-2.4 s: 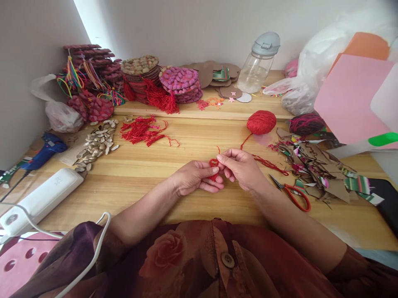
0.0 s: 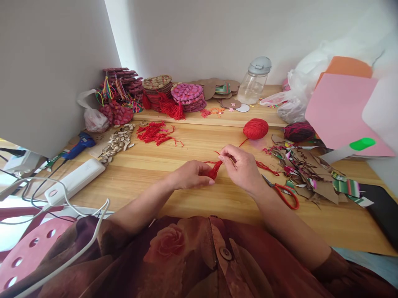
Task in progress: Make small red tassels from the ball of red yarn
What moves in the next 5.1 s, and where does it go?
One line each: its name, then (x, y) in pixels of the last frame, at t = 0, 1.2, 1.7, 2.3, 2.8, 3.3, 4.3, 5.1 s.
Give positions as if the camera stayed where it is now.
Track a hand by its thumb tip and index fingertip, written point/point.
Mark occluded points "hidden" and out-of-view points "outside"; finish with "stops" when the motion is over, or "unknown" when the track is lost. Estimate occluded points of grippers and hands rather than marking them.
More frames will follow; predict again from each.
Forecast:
small red yarn tassel: (215, 171) (219, 163) (218, 166) (216, 163) (219, 164) (215, 162) (217, 162) (219, 161)
left hand: (214, 182)/(214, 182) (221, 170)/(222, 175) (216, 161)/(215, 151) (212, 142)/(220, 152) (225, 158)/(224, 160) (218, 149)/(217, 152) (225, 158)/(222, 162) (226, 158)/(223, 159)
right hand: (222, 156)/(221, 161) (227, 150)/(227, 154) (224, 154)/(224, 158) (220, 155)/(219, 157) (222, 153)/(224, 155) (230, 143)/(228, 153) (221, 152)/(219, 149) (225, 148)/(227, 150)

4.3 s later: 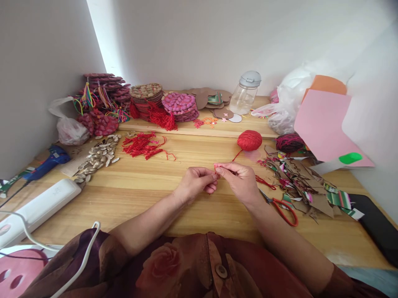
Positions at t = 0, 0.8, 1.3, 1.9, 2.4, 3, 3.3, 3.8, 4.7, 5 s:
small red yarn tassel: (213, 180) (216, 178) (211, 177) (216, 175) (213, 180) (212, 174) (213, 175) (217, 172) stops
left hand: (222, 176)/(219, 179) (223, 176)/(220, 176) (215, 166)/(213, 170) (219, 171)/(216, 172) (214, 165)/(211, 168) (216, 166)/(211, 169) (217, 167)/(212, 169) (216, 171)/(217, 171) (218, 170)/(213, 169) (219, 171)/(215, 169)
right hand: (218, 169)/(215, 165) (222, 165)/(223, 166) (220, 163)/(213, 163) (218, 167)/(219, 167) (218, 166)/(221, 166) (218, 171)/(216, 170) (217, 167)/(217, 168) (217, 168)/(221, 167) (219, 171)/(218, 175) (218, 169)/(219, 175)

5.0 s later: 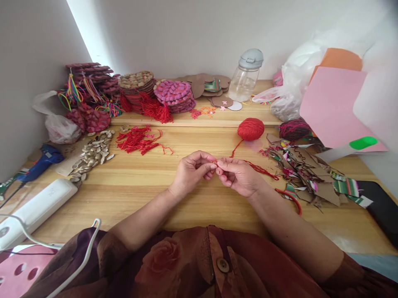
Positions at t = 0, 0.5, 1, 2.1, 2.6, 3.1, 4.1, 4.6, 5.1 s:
small red yarn tassel: (215, 166) (215, 169) (209, 170) (204, 172) (202, 166) (209, 163) (205, 172) (207, 171) (213, 173)
left hand: (217, 164)/(214, 162) (216, 163)/(214, 163) (209, 155)/(206, 158) (203, 151)/(200, 156) (200, 147)/(200, 154) (211, 165)/(213, 155) (207, 156)/(201, 160) (213, 156)/(207, 160) (220, 166)/(215, 167)
right hand: (217, 162)/(218, 167) (217, 162)/(218, 169) (212, 165)/(215, 171) (217, 171)/(215, 175) (216, 163)/(218, 166) (221, 157)/(224, 160) (211, 163)/(215, 168) (207, 169)/(210, 165) (217, 158)/(223, 163)

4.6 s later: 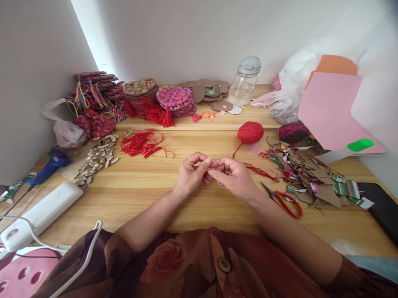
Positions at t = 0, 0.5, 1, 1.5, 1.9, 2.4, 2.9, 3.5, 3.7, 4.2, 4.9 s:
small red yarn tassel: (208, 174) (214, 176) (209, 173) (211, 178) (209, 181) (209, 179) (209, 182) (214, 169) (215, 169) (216, 169) (217, 171)
left hand: (214, 159)/(208, 163) (221, 169)/(216, 170) (210, 158)/(207, 161) (213, 161)/(210, 165) (215, 165)/(210, 167) (216, 168)/(212, 169) (217, 166)/(212, 168) (213, 168)/(213, 168) (213, 167)/(214, 167) (213, 168)/(214, 168) (221, 172)/(216, 171)
right hand: (208, 172)/(211, 168) (218, 161)/(223, 165) (218, 161)/(219, 168) (215, 163)/(214, 163) (214, 168)/(207, 162) (214, 170)/(211, 155) (213, 168)/(214, 164) (214, 164)/(218, 168) (215, 164)/(219, 167) (216, 166)/(221, 169) (217, 164)/(220, 172)

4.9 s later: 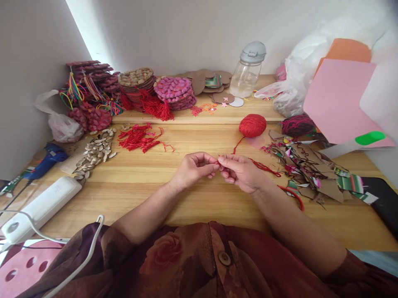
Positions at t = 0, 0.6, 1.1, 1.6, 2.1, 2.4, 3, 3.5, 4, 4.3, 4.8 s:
small red yarn tassel: (218, 166) (216, 167) (210, 168) (206, 169) (208, 173) (210, 164) (210, 165) (210, 164) (214, 161) (216, 162) (198, 162)
left hand: (221, 167)/(216, 165) (218, 160)/(213, 159) (211, 152)/(205, 156) (206, 148)/(200, 153) (213, 156)/(209, 159) (212, 156)/(210, 151) (213, 155)/(209, 158) (212, 154)/(208, 158) (213, 156)/(216, 155) (217, 161)/(222, 159) (204, 162)/(204, 162)
right hand: (217, 158)/(221, 167) (217, 158)/(220, 165) (215, 159)/(217, 161) (215, 162)/(217, 163) (210, 168)/(214, 171) (218, 156)/(219, 160) (218, 156)/(219, 154) (214, 159)/(212, 156) (220, 155)/(222, 155) (222, 155)/(225, 153) (208, 175)/(206, 165)

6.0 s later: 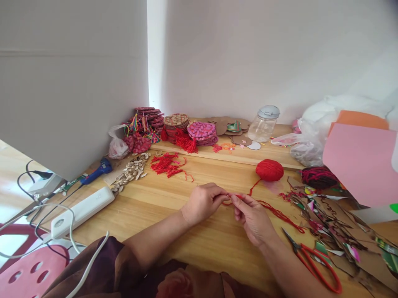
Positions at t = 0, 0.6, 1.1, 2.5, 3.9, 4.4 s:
small red yarn tassel: (226, 197) (199, 158) (194, 163) stops
short strand of red yarn: hidden (225, 202) (228, 204) (218, 213) (222, 217) (222, 218)
left hand: (228, 197)/(231, 199) (199, 154)/(197, 151) (206, 189)/(204, 188) (215, 209)/(216, 208) (222, 210)/(221, 218) (224, 216)/(222, 220)
right hand: (233, 196)/(231, 196) (238, 193)/(236, 194) (254, 185)/(250, 184) (224, 215)/(223, 219) stops

